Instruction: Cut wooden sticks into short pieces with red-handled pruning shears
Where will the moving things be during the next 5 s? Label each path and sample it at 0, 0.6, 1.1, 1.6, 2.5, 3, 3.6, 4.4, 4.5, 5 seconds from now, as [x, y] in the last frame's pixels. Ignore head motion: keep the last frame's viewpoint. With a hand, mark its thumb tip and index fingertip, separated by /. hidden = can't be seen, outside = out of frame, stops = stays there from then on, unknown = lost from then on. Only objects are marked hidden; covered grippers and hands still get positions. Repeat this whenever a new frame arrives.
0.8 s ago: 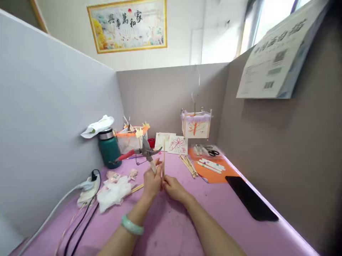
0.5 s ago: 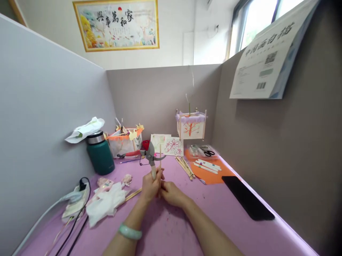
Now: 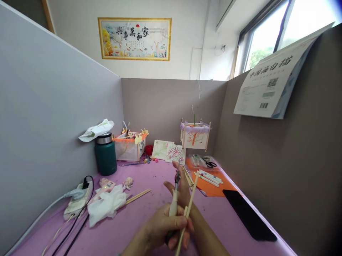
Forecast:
red-handled pruning shears: [176, 191] [184, 173] [170, 181] [167, 169] [187, 180] [184, 178] [183, 178] [180, 178] stops
wooden sticks being cut to length: [188, 212] [202, 214] [154, 173] [157, 175] [162, 179] [165, 176] stops
left hand: [186, 217]/[192, 229] [203, 226]/[206, 236] [154, 170]/[157, 176] unknown
right hand: [167, 181]/[173, 166] [177, 173]/[176, 174] [176, 184]/[175, 196] [166, 189]/[161, 174] [185, 188]/[181, 178] [180, 194]/[176, 182] [180, 193]/[176, 182] [176, 196]/[171, 182] [174, 196]/[170, 182] [174, 197]/[169, 186]

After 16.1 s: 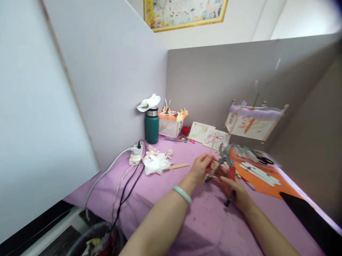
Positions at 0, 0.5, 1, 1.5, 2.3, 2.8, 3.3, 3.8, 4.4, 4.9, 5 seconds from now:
red-handled pruning shears: [225, 164] [225, 163] [244, 168] [234, 171] [236, 174] [235, 175] [227, 176] [225, 180] stops
wooden sticks being cut to length: [210, 155] [208, 155] [212, 156] [216, 153] [217, 154] [218, 157] [209, 158] [205, 163] stops
left hand: [213, 155]/[216, 161] [211, 155]/[215, 161] [215, 156]/[218, 160] [219, 158]/[218, 163] [220, 160]/[220, 164] [220, 161]/[221, 165] [210, 160]/[212, 160] [207, 162]/[205, 166] stops
right hand: [220, 175]/[214, 163] [218, 173]/[214, 166] [238, 182]/[234, 168] [251, 189]/[237, 165] [264, 196]/[239, 167] [261, 201]/[237, 164] [232, 195]/[226, 184] [227, 197]/[224, 190] stops

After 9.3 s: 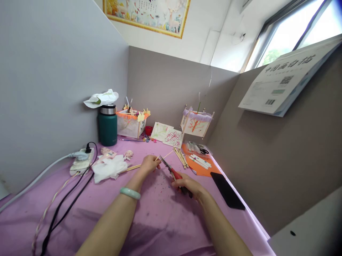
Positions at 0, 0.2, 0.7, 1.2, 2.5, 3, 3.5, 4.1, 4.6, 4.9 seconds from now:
red-handled pruning shears: [174, 172] [173, 172] [172, 173] [174, 173] [181, 171] [179, 168] [140, 185] [129, 187] [179, 171] [179, 171]
wooden sticks being cut to length: [159, 160] [159, 160] [159, 160] [159, 161] [160, 158] [160, 157] hidden hidden [159, 160] [160, 169]
left hand: [161, 161]/[161, 167] [160, 161]/[161, 165] [161, 161]/[161, 165] [161, 161]/[161, 166] [165, 158]/[162, 162] [167, 153]/[167, 156] [159, 148]/[162, 152] [159, 148]/[163, 150] [167, 153]/[168, 155] [169, 154]/[169, 159]
right hand: [173, 185]/[173, 181] [173, 186]/[172, 181] [174, 188]/[173, 182] [174, 186]/[174, 182] [180, 182]/[177, 174] [185, 181]/[174, 171] [138, 221]/[134, 203] [129, 209]/[124, 186] [183, 186]/[183, 164] [185, 186]/[183, 164]

